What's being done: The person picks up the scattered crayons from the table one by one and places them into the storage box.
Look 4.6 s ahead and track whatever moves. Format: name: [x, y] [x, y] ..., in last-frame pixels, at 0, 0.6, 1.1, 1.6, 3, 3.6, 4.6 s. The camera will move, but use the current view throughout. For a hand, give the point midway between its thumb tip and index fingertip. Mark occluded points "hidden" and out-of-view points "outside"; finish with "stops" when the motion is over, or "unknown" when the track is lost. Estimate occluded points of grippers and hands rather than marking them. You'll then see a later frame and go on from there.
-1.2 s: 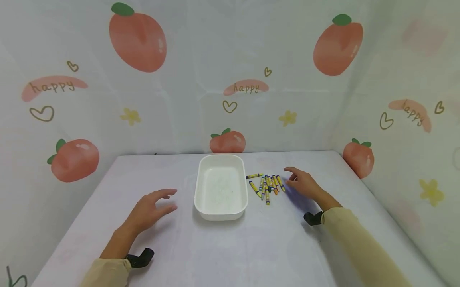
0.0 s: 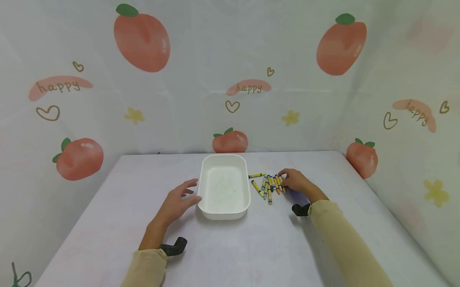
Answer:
peach crayon with yellow wrapper: [281, 183] [281, 182] [281, 183] [278, 180] [241, 163] [229, 167] [224, 180]
right hand: [279, 181] [279, 180] [280, 183] [276, 178] [238, 164] [226, 169] [221, 172]

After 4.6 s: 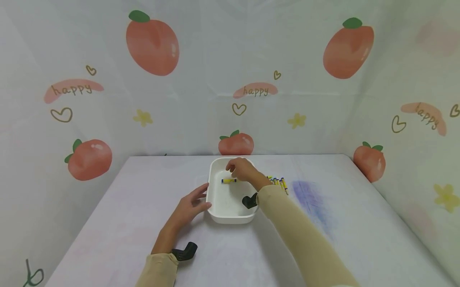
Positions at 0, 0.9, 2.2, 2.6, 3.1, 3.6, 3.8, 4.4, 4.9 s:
yellow-wrapped crayon: [263, 178] [263, 178] [263, 178] [262, 178] [263, 177] [264, 169] [262, 167] [254, 165] [245, 166]
right hand: [228, 174] [244, 163] [260, 175] [260, 179] [262, 177] [259, 168] [258, 166] [248, 161] [238, 162]

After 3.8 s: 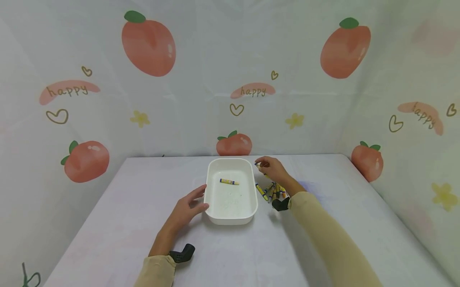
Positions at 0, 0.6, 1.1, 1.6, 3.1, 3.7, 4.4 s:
yellow-wrapped crayon: [260, 167] [252, 165] [243, 166] [235, 171] hidden hidden hidden
right hand: [256, 166] [246, 162] [236, 163] [229, 170] [234, 167] [249, 165] [254, 176]

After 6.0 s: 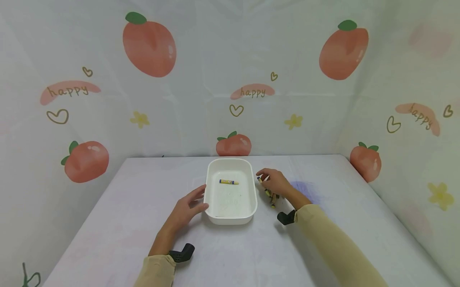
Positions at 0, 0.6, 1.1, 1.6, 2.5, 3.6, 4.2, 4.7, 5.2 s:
yellow crayon with yellow wrapper: [263, 185] [258, 171] [250, 170] [239, 173] [232, 184] [228, 194] stops
right hand: [258, 180] [253, 165] [245, 164] [232, 170] [223, 183] [234, 167] [253, 172] [263, 178] [267, 181]

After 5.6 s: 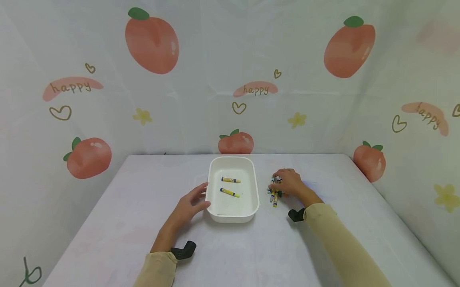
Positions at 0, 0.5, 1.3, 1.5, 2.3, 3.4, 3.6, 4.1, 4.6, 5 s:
teal crayon with yellow wrapper: [271, 186] [271, 186] [268, 184] [267, 183] [265, 180] [256, 168] [251, 167] [238, 175] [235, 183] [234, 183]
right hand: [270, 182] [270, 183] [265, 181] [265, 182] [262, 178] [252, 160] [246, 161] [231, 173] [227, 182] [228, 180]

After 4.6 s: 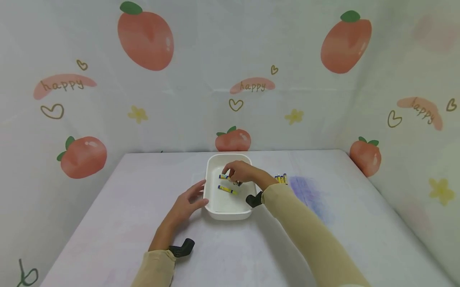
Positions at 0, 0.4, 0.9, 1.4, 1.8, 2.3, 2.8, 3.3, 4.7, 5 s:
right hand: [224, 179] [225, 178] [234, 171] [248, 170] [257, 171] [263, 178] [266, 184] [267, 188] [270, 193] [271, 194]

